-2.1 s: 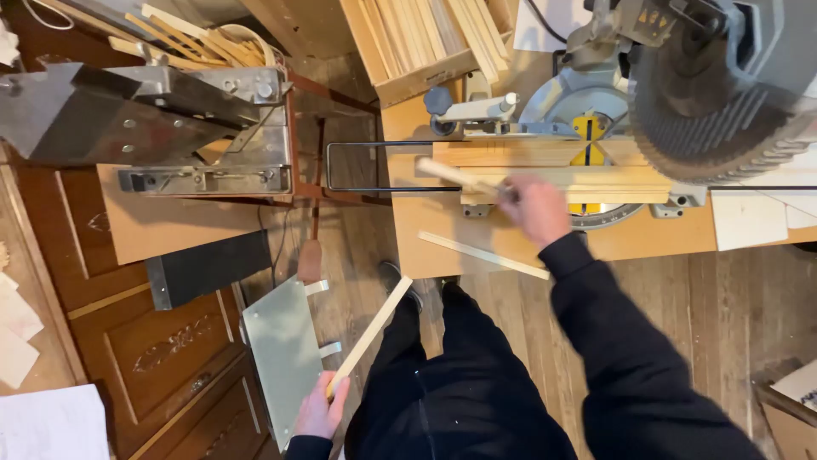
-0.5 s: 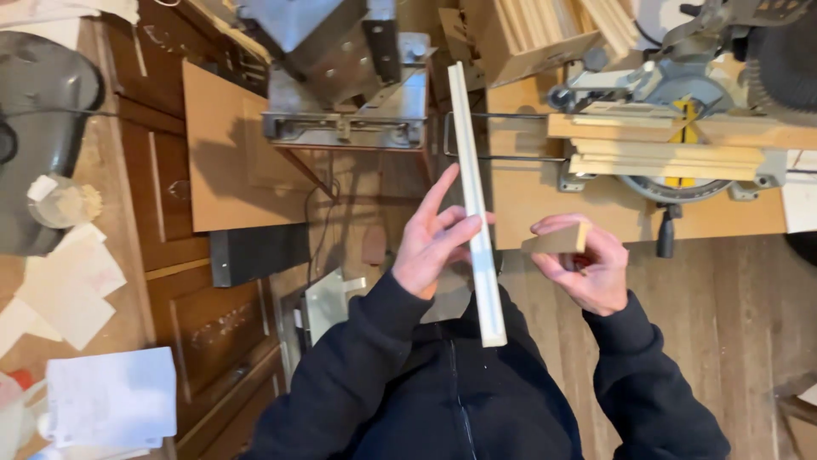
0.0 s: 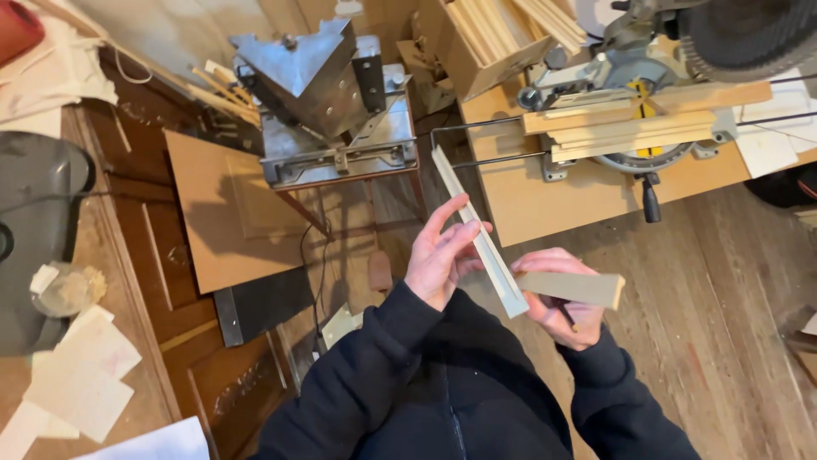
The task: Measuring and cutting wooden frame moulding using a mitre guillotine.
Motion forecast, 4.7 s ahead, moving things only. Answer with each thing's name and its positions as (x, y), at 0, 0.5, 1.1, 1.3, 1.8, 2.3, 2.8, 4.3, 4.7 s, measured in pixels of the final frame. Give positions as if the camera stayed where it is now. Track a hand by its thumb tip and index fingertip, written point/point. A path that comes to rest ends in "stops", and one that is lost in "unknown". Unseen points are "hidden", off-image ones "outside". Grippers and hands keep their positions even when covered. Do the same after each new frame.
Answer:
longer pale wooden moulding strip: (475, 227) (509, 223) (490, 160) (480, 173) (442, 142) (410, 145) (423, 155) (422, 194) (435, 195)
shorter mitred wooden moulding strip: (566, 287) (557, 167) (566, 112) (536, 114) (461, 115) (418, 114) (417, 125) (407, 172) (424, 166)
black pencil with red topper: (564, 313) hidden hidden hidden hidden hidden hidden (498, 246) (495, 249)
left hand: (471, 227)/(466, 197) (495, 227)/(514, 208) (489, 189)/(490, 178) (482, 182)/(478, 173) (455, 164)/(451, 146) (423, 173)/(429, 148) (430, 190)/(432, 163) (408, 167)/(383, 98) (429, 184)/(383, 140)
right hand: (519, 294)/(524, 268) (525, 233)/(534, 204) (542, 179)/(545, 153) (522, 183)/(521, 157) (470, 187)/(477, 155) (443, 198)/(442, 168) (438, 209)/(437, 176) (452, 252)/(448, 207) (448, 256)/(445, 226)

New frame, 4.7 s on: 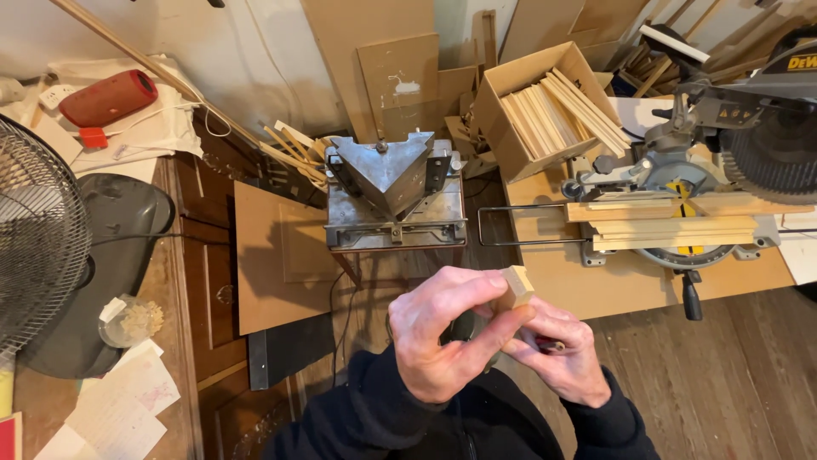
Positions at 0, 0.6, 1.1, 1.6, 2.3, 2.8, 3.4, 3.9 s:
longer pale wooden moulding strip: (508, 300) (497, 275) (497, 278) (450, 267) (457, 262) (450, 261) (450, 273) (443, 268)
shorter mitred wooden moulding strip: (518, 291) (506, 269) (505, 274) (455, 263) (451, 261) (454, 252) (486, 261) (457, 260)
black pencil with red topper: (551, 345) (545, 334) (528, 337) (541, 340) (513, 351) (510, 318) (539, 342) (510, 348)
left hand: (525, 310)/(496, 278) (517, 286)/(488, 259) (499, 270)/(472, 247) (417, 242)/(413, 220) (403, 221)/(429, 220) (418, 226)/(434, 221) (398, 230)/(429, 228) (409, 232)/(442, 215)
right hand: (504, 346)/(503, 318) (505, 326)/(510, 294) (504, 309)/(518, 278) (499, 327)/(513, 284) (488, 320)/(503, 290) (485, 311)/(505, 281) (512, 316)/(516, 296) (483, 322)/(489, 286)

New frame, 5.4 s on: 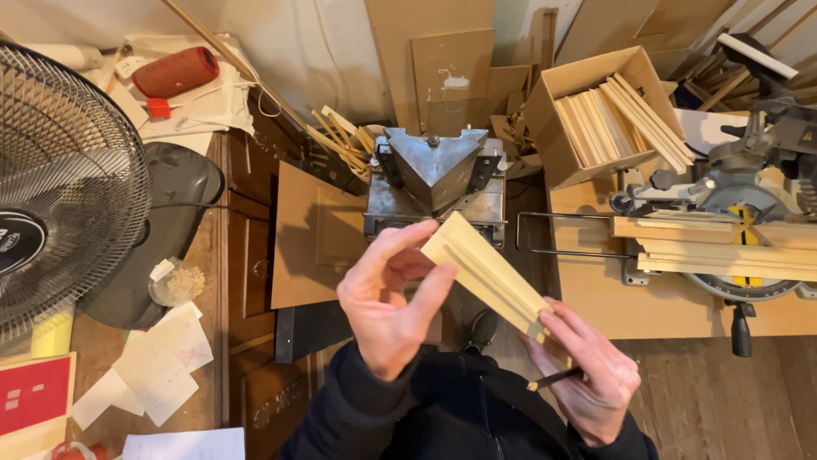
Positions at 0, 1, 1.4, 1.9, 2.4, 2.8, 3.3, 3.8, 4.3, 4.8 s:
longer pale wooden moulding strip: (500, 275) (507, 281) (507, 282) (507, 281) (509, 278) (504, 275) (491, 271) (462, 258) (430, 241) (409, 278)
shorter mitred wooden moulding strip: (485, 287) (490, 295) (489, 298) (489, 297) (493, 293) (486, 292) (473, 288) (439, 270) (396, 245) (375, 304)
black pencil with red topper: (557, 378) (559, 376) (558, 378) (562, 380) (567, 380) (567, 375) (571, 367) (645, 345) (737, 317) (626, 321)
left hand: (452, 269)/(431, 222) (477, 276)/(441, 233) (475, 277)/(440, 231) (475, 274)/(441, 231) (480, 274)/(444, 229) (475, 271)/(434, 232) (496, 347)/(515, 260) (496, 315)/(506, 276) (385, 244)/(396, 210) (432, 316)/(414, 256)
right hand: (527, 334)/(548, 308) (530, 333)/(553, 307) (529, 335)/(551, 310) (532, 333)/(553, 310) (535, 331)/(555, 310) (534, 327)/(552, 305) (526, 337)/(545, 305) (536, 355)/(543, 300) (721, 336)/(732, 316) (573, 315)/(588, 290)

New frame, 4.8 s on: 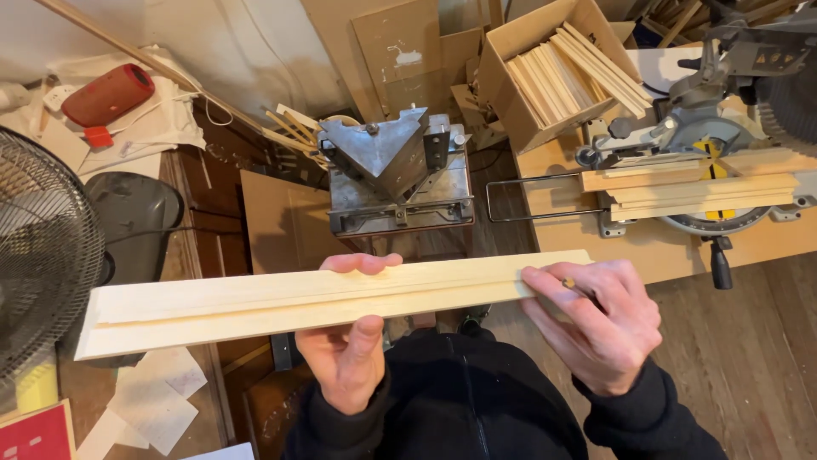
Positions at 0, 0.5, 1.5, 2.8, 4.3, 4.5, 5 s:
longer pale wooden moulding strip: (351, 284) (360, 277) (361, 241) (345, 259) (369, 278) (451, 284) (545, 261)
shorter mitred wooden moulding strip: (319, 317) (328, 304) (323, 256) (301, 279) (340, 303) (427, 301) (527, 270)
black pencil with red topper: (577, 289) (574, 289) (709, 298) (629, 361) (627, 346) (599, 325) (661, 321)
left hand: (375, 320)/(354, 261) (373, 308)/(358, 255) (310, 258)/(313, 220) (298, 289)/(293, 237) (424, 305)/(410, 267) (487, 326)/(490, 287) (560, 290)/(561, 254)
right hand: (529, 290)/(533, 265) (528, 289)/(533, 267) (651, 333)/(668, 277) (564, 314)/(565, 309) (544, 324)/(541, 287) (524, 336)/(524, 293) (585, 327)/(581, 302)

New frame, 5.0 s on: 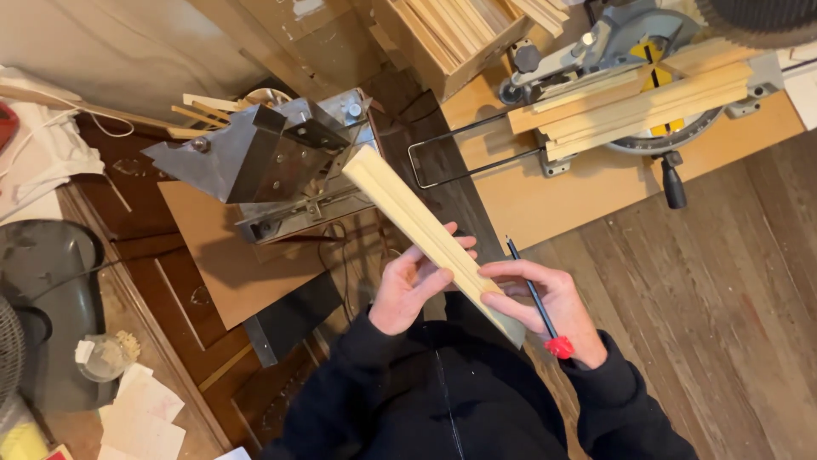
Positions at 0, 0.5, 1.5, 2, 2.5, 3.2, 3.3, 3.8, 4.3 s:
longer pale wooden moulding strip: (437, 236) (554, 192) (428, 273) (350, 301) (308, 301) (245, 256) (254, 241) (275, 218) (246, 210)
shorter mitred wooden moulding strip: (423, 248) (477, 180) (474, 151) stops
black pencil with red topper: (537, 299) (613, 253) (530, 255) (547, 209) (526, 197) stops
left hand: (449, 270)/(453, 225) (477, 176)/(473, 171) (435, 286)/(449, 262) (347, 313)/(347, 288) (304, 314)/(294, 292) (240, 267)/(239, 250) (241, 254)/(243, 237) (255, 228)/(261, 214) (263, 230)/(237, 201)
right hand: (488, 300)/(484, 272) (575, 254)/(586, 240) (512, 248)/(501, 232) (538, 220)/(559, 231) (538, 208)/(559, 218) (337, 226)/(327, 215) (346, 215)/(341, 203) (364, 198)/(369, 187) (325, 190)/(329, 181)

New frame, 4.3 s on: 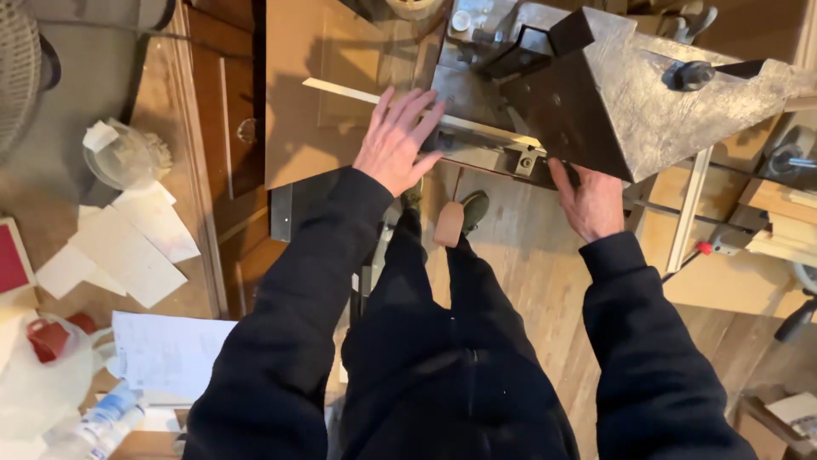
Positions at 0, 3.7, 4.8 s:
longer pale wooden moulding strip: (431, 116) hidden (531, 94)
left hand: (438, 158)/(440, 103) (378, 408)/(349, 391) (533, 104)/(530, 74)
right hand: (552, 165)/(558, 154) (512, 151)/(515, 135) (633, 153)/(645, 116)

